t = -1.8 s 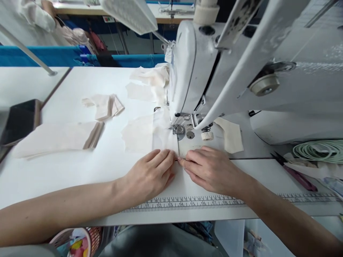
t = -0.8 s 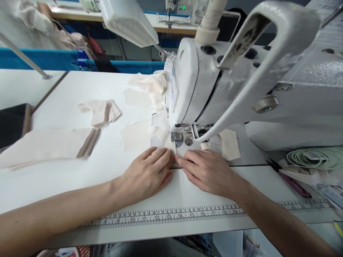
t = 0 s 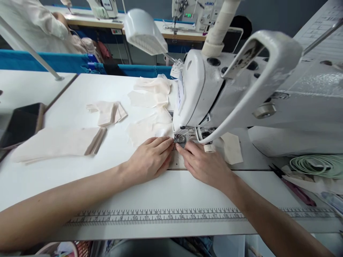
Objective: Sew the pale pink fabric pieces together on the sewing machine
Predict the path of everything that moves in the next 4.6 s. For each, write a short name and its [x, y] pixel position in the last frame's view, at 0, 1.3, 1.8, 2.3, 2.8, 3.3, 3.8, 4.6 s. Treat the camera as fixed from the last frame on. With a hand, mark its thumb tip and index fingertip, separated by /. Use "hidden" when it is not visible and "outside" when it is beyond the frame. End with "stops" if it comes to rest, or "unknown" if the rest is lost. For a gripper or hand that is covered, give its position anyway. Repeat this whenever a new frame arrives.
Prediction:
pale pink layered fabric panel: [152, 128] [151, 125] [145, 99] [150, 113] stops
small curved pale pink fabric piece: hidden hidden hidden hidden hidden hidden [105, 114] [108, 157]
left hand: [171, 156]/[175, 147] [169, 155]/[170, 139] [164, 117]/[160, 111] [167, 177]/[160, 181] [179, 222]/[175, 223] [152, 183]/[158, 183] [101, 122]/[101, 122] [116, 155]/[115, 153]

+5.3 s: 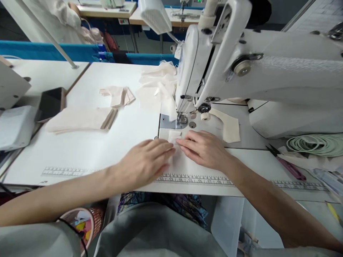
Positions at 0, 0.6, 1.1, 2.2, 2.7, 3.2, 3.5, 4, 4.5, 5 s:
small curved pale pink fabric piece: [172, 141] [169, 147] [160, 156] [147, 151] [145, 153] [145, 152] [145, 153] [147, 149] [171, 142] [174, 137]
left hand: [170, 160]/[175, 151] [168, 179]/[176, 164] [152, 188]/[161, 174] [156, 190]/[151, 164] [148, 187]/[144, 162] [153, 190]/[148, 164] [152, 192]/[148, 165] [150, 187]/[148, 162] [184, 181]/[178, 153] [188, 176]/[182, 149]
right hand: [182, 146]/[176, 141] [177, 148]/[173, 141] [166, 169]/[158, 160] [148, 146]/[138, 135] [148, 153]/[133, 148] [149, 154]/[136, 146] [151, 150]/[136, 145] [154, 145]/[143, 139] [188, 132]/[179, 129] [190, 135]/[181, 130]

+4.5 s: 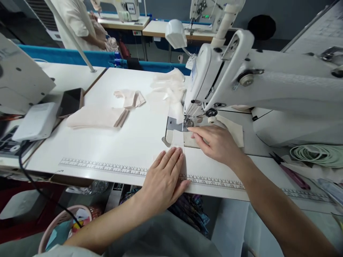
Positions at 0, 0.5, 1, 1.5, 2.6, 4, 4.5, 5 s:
long pale pink fabric panel: hidden hidden [101, 122] [99, 117] [113, 151] [157, 143] [164, 141] [167, 139]
left hand: [189, 180]/[185, 154] [193, 175]/[189, 149] [110, 119]/[109, 121] [108, 117]/[108, 121] [142, 172]/[144, 155] [179, 130]/[175, 133] [183, 126]/[179, 130] [181, 126]/[178, 129]
right hand: [195, 134]/[186, 130] [196, 137]/[188, 132] [195, 136]/[188, 131] [195, 135]/[188, 131] [192, 140]/[182, 134] [183, 154]/[172, 154] [190, 144]/[188, 151] [184, 147]/[177, 149]

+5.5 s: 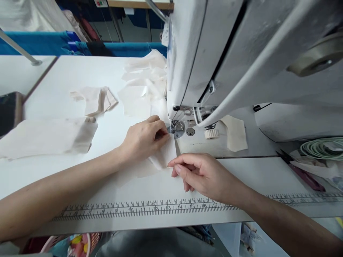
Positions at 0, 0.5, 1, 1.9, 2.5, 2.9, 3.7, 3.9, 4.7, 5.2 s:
long pale pink fabric panel: [150, 157] [149, 158] [149, 159] [148, 154] [144, 155] [146, 154] [135, 153] stops
left hand: [166, 134]/[164, 136] [167, 134]/[164, 135] [168, 133]/[163, 135] [151, 167]/[157, 154] [124, 179]/[141, 168] [129, 179]/[143, 171] [168, 217]/[192, 209] [213, 200]/[225, 193] [240, 143]/[238, 143] [242, 136]/[243, 140]
right hand: [176, 168]/[168, 172] [175, 164]/[169, 174] [180, 153]/[172, 154] [176, 148]/[172, 140] [183, 147]/[173, 138] [182, 148]/[173, 138] [242, 145]/[239, 137] [241, 144]/[242, 141] [268, 126]/[253, 129] [262, 130]/[252, 133]

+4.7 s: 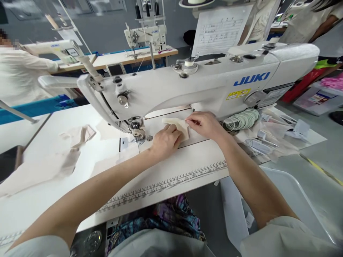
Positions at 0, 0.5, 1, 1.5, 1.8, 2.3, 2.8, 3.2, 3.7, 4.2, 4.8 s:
small sheer pale pink fabric piece: [181, 125] [182, 129] [182, 130] [181, 125] [183, 121] [191, 135] [136, 181] [106, 178] [122, 161] [125, 157] [127, 157]
left hand: [179, 136]/[181, 136] [178, 131]/[181, 134] [180, 129]/[179, 133] [176, 134]/[176, 138] [180, 131]/[183, 131] [178, 135]/[183, 129] [134, 178]/[140, 172] [109, 163]/[109, 167] [127, 144]/[128, 148] [129, 143]/[129, 145] [130, 143]/[130, 145]
right hand: [188, 121]/[185, 125] [187, 124]/[186, 127] [184, 128]/[182, 131] [189, 119]/[185, 122] [191, 117]/[186, 116] [196, 131]/[191, 120] [138, 173]/[132, 161] [108, 197]/[105, 196] [126, 168]/[123, 170] [129, 166]/[126, 169] [130, 166]/[126, 169]

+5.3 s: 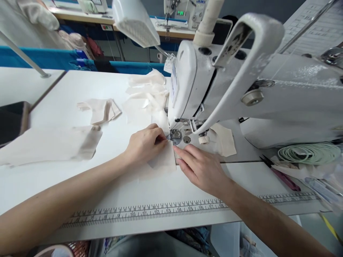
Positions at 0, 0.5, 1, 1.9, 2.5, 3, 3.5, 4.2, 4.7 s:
long pale pink fabric panel: [140, 168] [140, 168] [138, 160] [139, 154] [139, 152] [139, 151] [139, 150] [142, 153] [142, 152]
small sheer pale pink fabric piece: [164, 156] [163, 156] [165, 157] [167, 152] [167, 149] stops
left hand: [164, 139]/[161, 142] [162, 140]/[162, 136] [169, 167]/[169, 150] [169, 160]/[170, 144] [169, 160]/[170, 145] [168, 157]/[169, 143] [168, 157]/[170, 142] [168, 167]/[170, 162] [168, 162]/[169, 162]
right hand: [180, 158]/[173, 149] [174, 160]/[170, 150] [174, 160]/[170, 149] [176, 153]/[171, 142] [175, 152]/[171, 142] [175, 151]/[172, 141] [191, 133]/[195, 138] [183, 159]/[180, 159] [182, 158]/[180, 160]

